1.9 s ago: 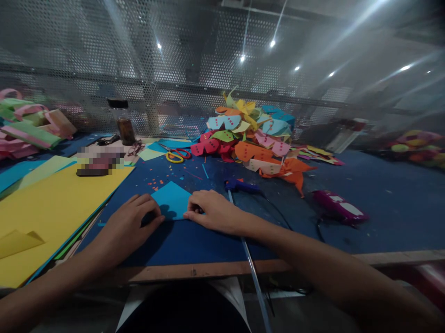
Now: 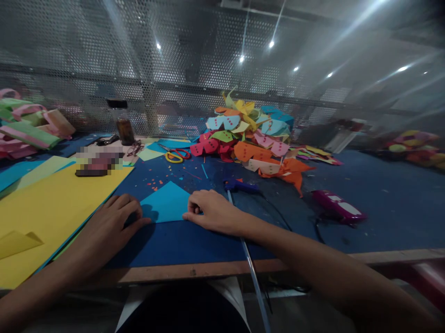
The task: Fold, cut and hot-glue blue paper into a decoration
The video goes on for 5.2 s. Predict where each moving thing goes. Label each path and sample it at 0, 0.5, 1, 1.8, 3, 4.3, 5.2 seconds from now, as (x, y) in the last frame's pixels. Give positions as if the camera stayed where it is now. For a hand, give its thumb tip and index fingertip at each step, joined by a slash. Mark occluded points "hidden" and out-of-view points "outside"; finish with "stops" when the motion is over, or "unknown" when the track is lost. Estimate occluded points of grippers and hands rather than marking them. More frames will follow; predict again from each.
left hand: (152, 217)/(140, 222) (152, 216)/(140, 221) (150, 214)/(139, 221) (152, 216)/(138, 221) (142, 215)/(139, 215) (102, 226)/(128, 215) (168, 242)/(175, 222)

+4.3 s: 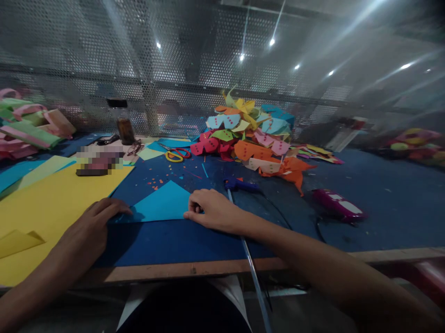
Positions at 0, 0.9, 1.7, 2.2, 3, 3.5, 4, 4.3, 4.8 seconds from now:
left hand: (104, 225)/(129, 214) (169, 241)/(176, 221) stops
right hand: (184, 216)/(192, 214) (187, 216)/(195, 214) (198, 212)/(203, 213) (205, 211)/(213, 214) (207, 213)/(217, 215) (209, 214)/(218, 214) (211, 213)/(220, 214) (211, 213)/(220, 214) (215, 213)/(222, 214)

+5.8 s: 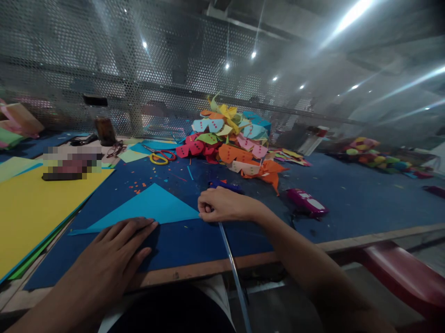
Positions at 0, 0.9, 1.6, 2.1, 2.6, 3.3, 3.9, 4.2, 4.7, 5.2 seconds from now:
left hand: (148, 248)/(159, 225) (149, 246)/(159, 225) (150, 224)/(153, 226) (148, 222)/(147, 229) (151, 221)/(146, 227) (141, 219)/(136, 227) (129, 224)/(124, 227) (129, 225)/(121, 229) (123, 224)/(120, 225) (121, 222)/(122, 219)
right hand: (205, 215)/(209, 217) (205, 208)/(198, 209) (180, 221)/(180, 221) (181, 222)/(181, 224) (179, 223)/(183, 223) (179, 221)/(185, 218) stops

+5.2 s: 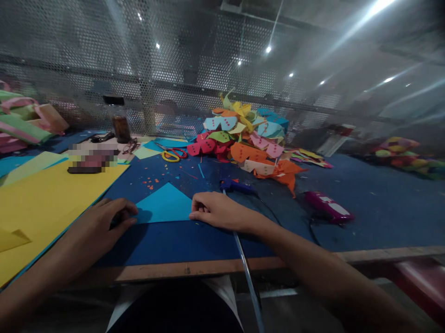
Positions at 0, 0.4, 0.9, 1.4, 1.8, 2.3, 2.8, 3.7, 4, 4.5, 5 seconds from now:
left hand: (135, 215)/(136, 213) (135, 216)/(135, 212) (135, 215)/(135, 212) (133, 217)/(134, 212) (129, 214)/(131, 215) (133, 215)/(134, 213) (124, 212)/(134, 213) (126, 215)/(127, 213) stops

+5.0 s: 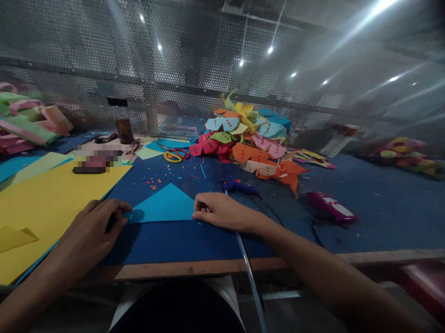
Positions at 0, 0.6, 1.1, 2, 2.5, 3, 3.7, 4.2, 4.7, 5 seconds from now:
left hand: (127, 214)/(131, 211) (117, 216)/(126, 213) (105, 218)/(121, 210) (155, 242)/(163, 222) (157, 247)/(166, 227) (170, 250)/(168, 224) (182, 253)/(176, 224) (182, 247)/(181, 221) (186, 244)/(184, 222) (189, 243)/(185, 223)

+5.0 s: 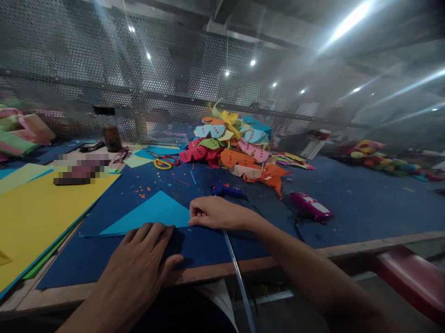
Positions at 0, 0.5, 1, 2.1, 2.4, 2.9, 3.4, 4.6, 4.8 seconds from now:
left hand: (180, 250)/(175, 230) (182, 250)/(180, 229) (183, 250)/(182, 228) (182, 251)/(183, 227) (182, 250)/(183, 227) (181, 252)/(181, 230) (174, 255)/(174, 230) (158, 258)/(162, 231) (155, 259)/(159, 233)
right hand: (190, 225)/(195, 222) (194, 224)/(198, 221) (199, 224)/(203, 221) (203, 223)/(205, 221) (204, 224)/(204, 222) (184, 230)/(185, 228) stops

